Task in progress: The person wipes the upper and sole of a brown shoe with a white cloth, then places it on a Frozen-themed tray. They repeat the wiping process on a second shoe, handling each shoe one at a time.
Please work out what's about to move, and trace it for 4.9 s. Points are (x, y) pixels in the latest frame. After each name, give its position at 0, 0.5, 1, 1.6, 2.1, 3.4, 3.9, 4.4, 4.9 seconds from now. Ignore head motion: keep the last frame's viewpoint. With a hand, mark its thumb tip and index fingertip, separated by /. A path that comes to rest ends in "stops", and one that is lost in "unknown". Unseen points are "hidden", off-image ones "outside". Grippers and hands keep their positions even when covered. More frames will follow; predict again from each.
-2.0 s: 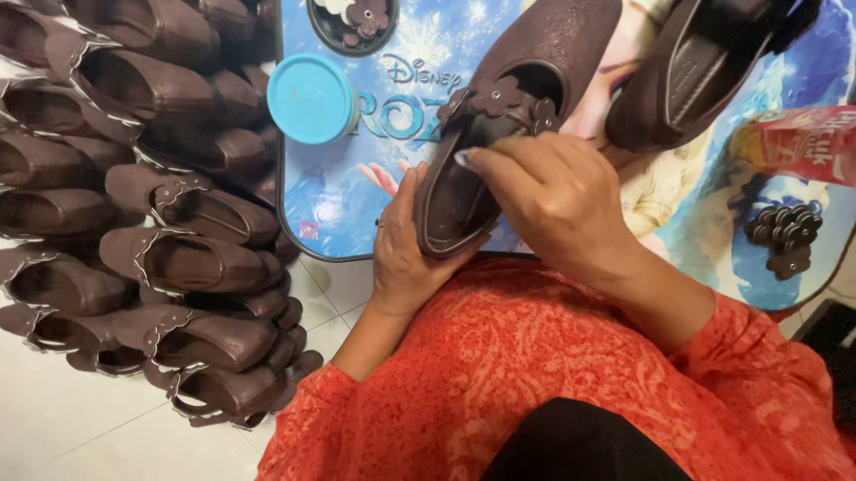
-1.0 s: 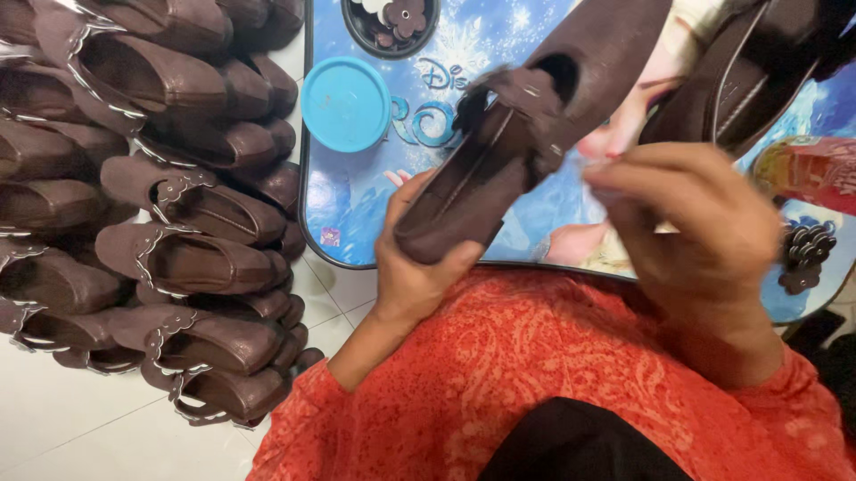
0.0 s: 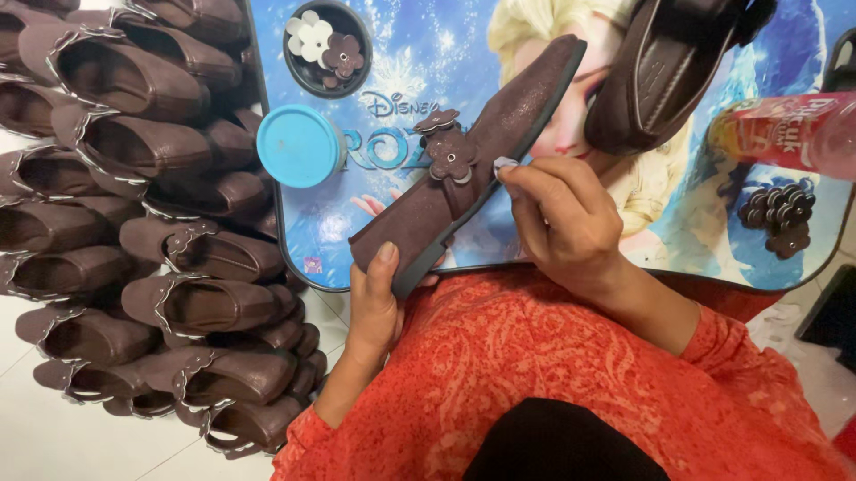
brown shoe with flower strap: (468, 167) (467, 172) (486, 201) (449, 190) (473, 233) (495, 221) (499, 234) (500, 243) (498, 243)
small white cloth: (506, 166) (472, 221) (510, 172) (474, 215) (563, 182) (528, 259) (533, 219) (532, 238) (574, 291)
left hand: (385, 244)/(413, 213) (390, 252)/(412, 216) (437, 282)/(429, 228) (406, 285)/(361, 222) (423, 298)/(408, 281) (436, 296)/(439, 291) (452, 299)/(451, 300) (451, 309)/(449, 309) (453, 314)/(448, 308)
right hand: (513, 179)/(511, 169) (489, 230)/(476, 218) (524, 185)/(522, 169) (491, 219)/(491, 208) (566, 175)/(564, 166) (532, 257)/(540, 248) (543, 229)/(551, 217) (544, 246)/(546, 237) (545, 274)/(531, 258)

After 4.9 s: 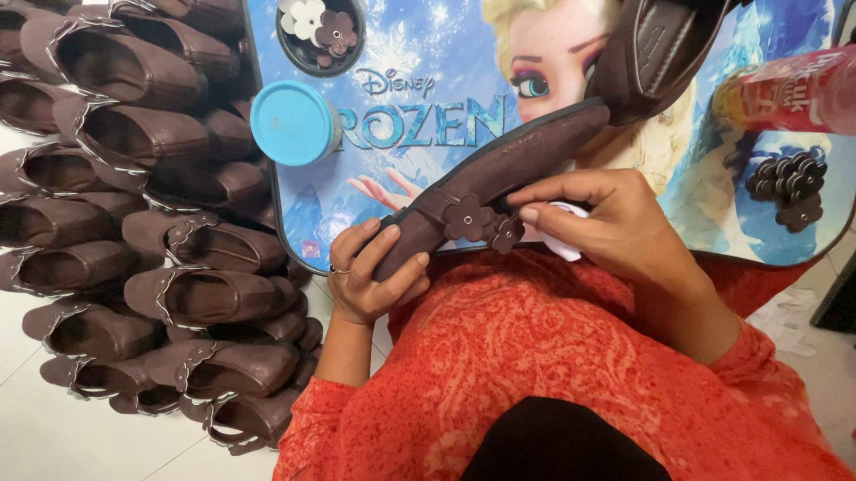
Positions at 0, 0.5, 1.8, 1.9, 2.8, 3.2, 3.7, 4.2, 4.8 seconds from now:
brown shoe with flower strap: (481, 190) (483, 182) (514, 174) (515, 178) (447, 255) (383, 231) (340, 285) (460, 260) (534, 297)
small white cloth: (562, 234) (543, 228) (585, 171) (589, 179) (323, 347) (313, 339) (289, 318) outside hidden
left hand: (432, 270)/(425, 260) (434, 259)/(427, 252) (451, 251)/(423, 233) (453, 254)/(419, 234) (384, 290)/(281, 298) (358, 285)/(213, 284) (344, 317)/(179, 299) (397, 323)/(319, 301) (475, 360)/(407, 351)
right hand: (529, 214)/(515, 198) (510, 203)/(504, 202) (584, 181)/(590, 166) (587, 191)/(591, 176) (357, 362)/(321, 348) (282, 312)/(251, 301) (308, 308)/(269, 291) outside unknown

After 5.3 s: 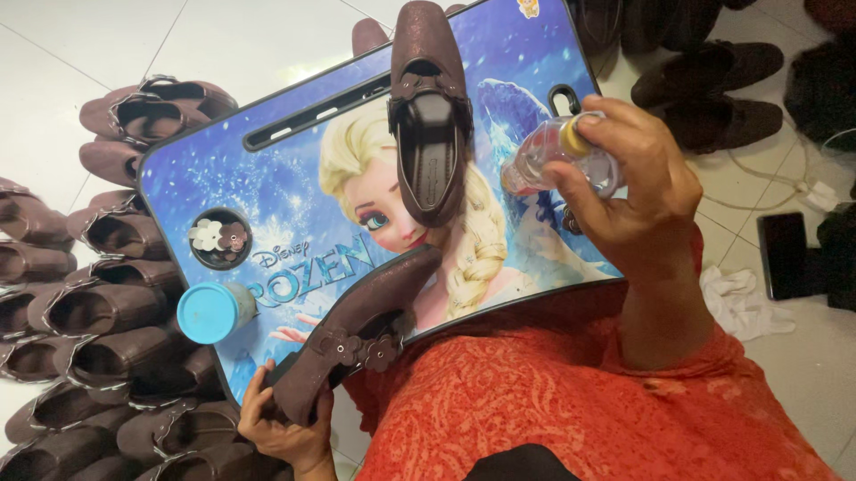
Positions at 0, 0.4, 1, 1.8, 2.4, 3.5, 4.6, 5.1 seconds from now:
brown shoe with flower strap: (350, 327) (330, 313) (372, 291) (314, 251) (306, 247) (336, 254) (356, 256) (364, 248)
small white cloth: (588, 118) hidden hidden (235, 179) (289, 220) (426, 275) (461, 271) (473, 253)
plastic bottle with yellow cap: (555, 155) (603, 182) (591, 120) (563, 103) stops
left hand: (330, 378)/(265, 390) (286, 385)/(237, 372) (293, 274)/(290, 238) (259, 212)/(249, 192) (247, 208)/(240, 186) (271, 215)/(267, 201) (399, 285)/(363, 261) (408, 278)/(372, 252)
right hand: (552, 167)/(594, 132) (708, 108)/(679, 105) (546, 133)/(550, 111) (259, 186)/(238, 174) (309, 226)/(293, 220) (442, 285)/(430, 271) (470, 282)/(462, 266) (484, 263)/(476, 251)

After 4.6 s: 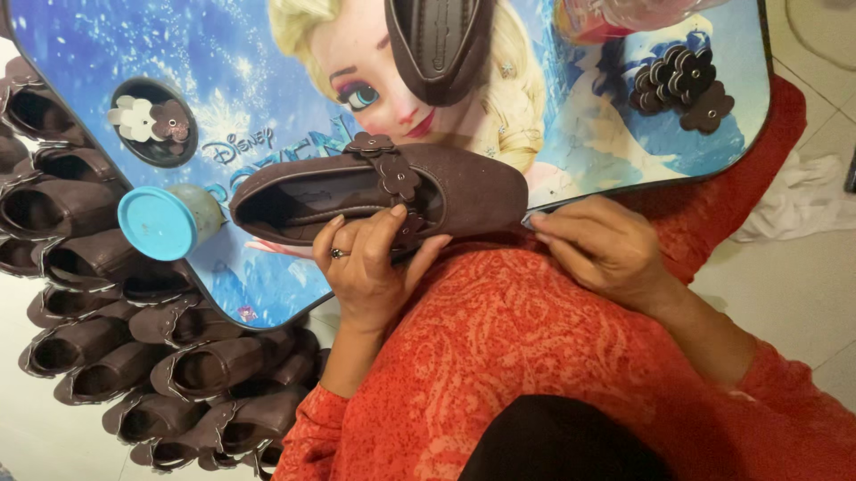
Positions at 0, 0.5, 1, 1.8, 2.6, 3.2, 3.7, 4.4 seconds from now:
brown shoe with flower strap: (381, 198) (393, 189) (383, 184) (314, 193) outside outside outside outside
brown shoe with flower strap: (439, 37) (439, 37) (439, 37) (439, 37) (439, 37) (439, 37) (439, 37) outside
small white cloth: (532, 220) (558, 199) (566, 158) (570, 208) (574, 212) (451, 62) (171, 164) (150, 135)
left hand: (442, 235)/(394, 210) (456, 227)/(408, 201) (447, 229)/(400, 203) (251, 216)/(216, 183) (411, 68)/outside (356, 122)/(145, 61) (277, 125)/(40, 36) (204, 148)/outside
right hand: (542, 235)/(536, 216) (572, 214)/(566, 199) (572, 168)/(574, 153) (575, 196)/(567, 180) (578, 208)/(566, 189) (461, 80)/(451, 44) (214, 193)/(161, 171) (212, 147)/(140, 133)

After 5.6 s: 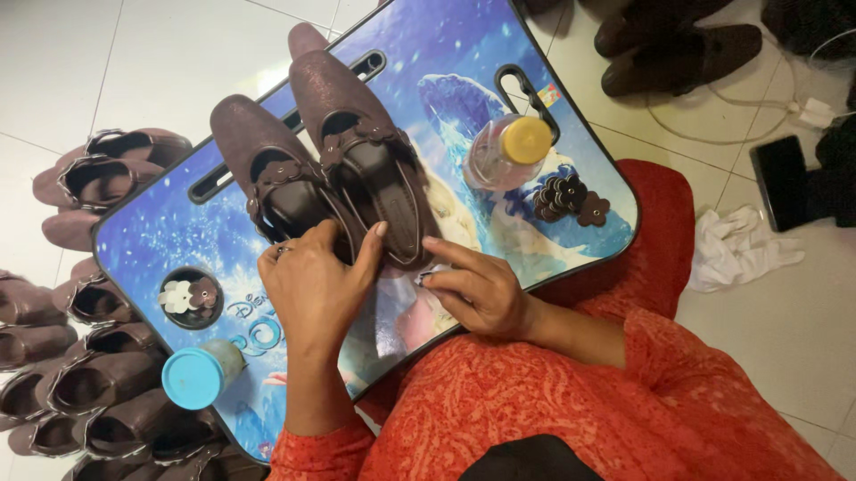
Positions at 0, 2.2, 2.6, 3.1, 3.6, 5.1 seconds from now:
brown shoe with flower strap: (278, 180) hidden (842, 277) (768, 245) (780, 256) (780, 256)
brown shoe with flower strap: (358, 154) hidden (819, 327) (778, 303) stops
brown shoe with flower strap: (655, 19) (655, 19) (655, 19) (655, 19) (655, 19) (103, 372)
brown shoe with flower strap: (679, 60) (679, 60) (679, 60) (679, 60) (679, 60) (315, 234)
left hand: (379, 231)/(340, 251) (269, 371)/(270, 348) (298, 329)/(295, 312) (325, 284)/(314, 272) (328, 270)/(317, 260) (179, 458)/(184, 410)
right hand: (435, 290)/(434, 278) (788, 236)/(817, 218) (810, 295)/(843, 284) (699, 259)/(734, 273) (702, 85)/(724, 100) (88, 478)/(54, 452)

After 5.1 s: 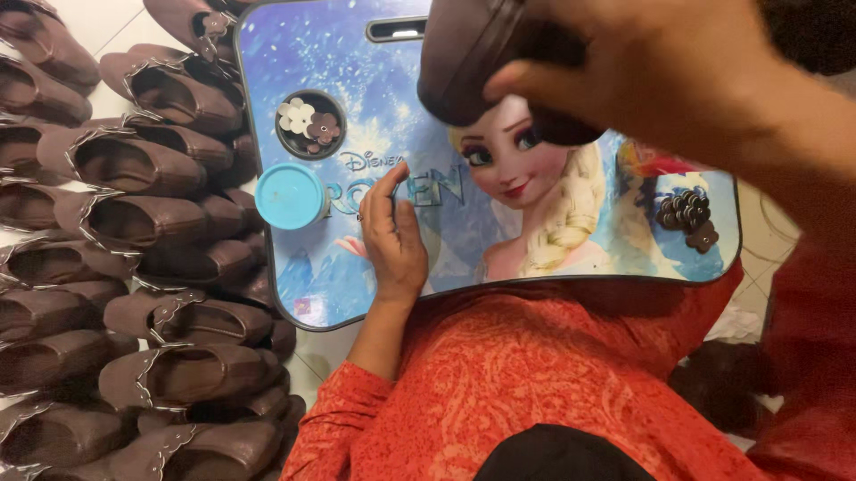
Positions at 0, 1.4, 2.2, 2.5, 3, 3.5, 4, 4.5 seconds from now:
small white cloth: hidden (625, 183) (667, 195) (661, 220) (656, 202) outside outside outside
plastic bottle with yellow cap: (655, 158) (655, 158) (655, 158) (655, 158) (655, 158) (655, 158) (657, 129) (712, 135)
brown shoe with flower strap: (468, 53) (569, 48) stops
brown shoe with flower strap: (562, 94) (556, 128) stops
left hand: (405, 200)/(401, 169) (595, 238)/(617, 225) (663, 202)/(664, 182) (647, 223)/(651, 212) (634, 216)/(641, 197) (544, 226)/(572, 202) (543, 229)/(567, 205) (557, 237)/(573, 219)
right hand: (514, 107)/(575, 40) (644, 174)/(652, 150) (669, 206)/(668, 194) (663, 211)/(663, 201) (656, 200)/(649, 188) outside (853, 39)/outside outside

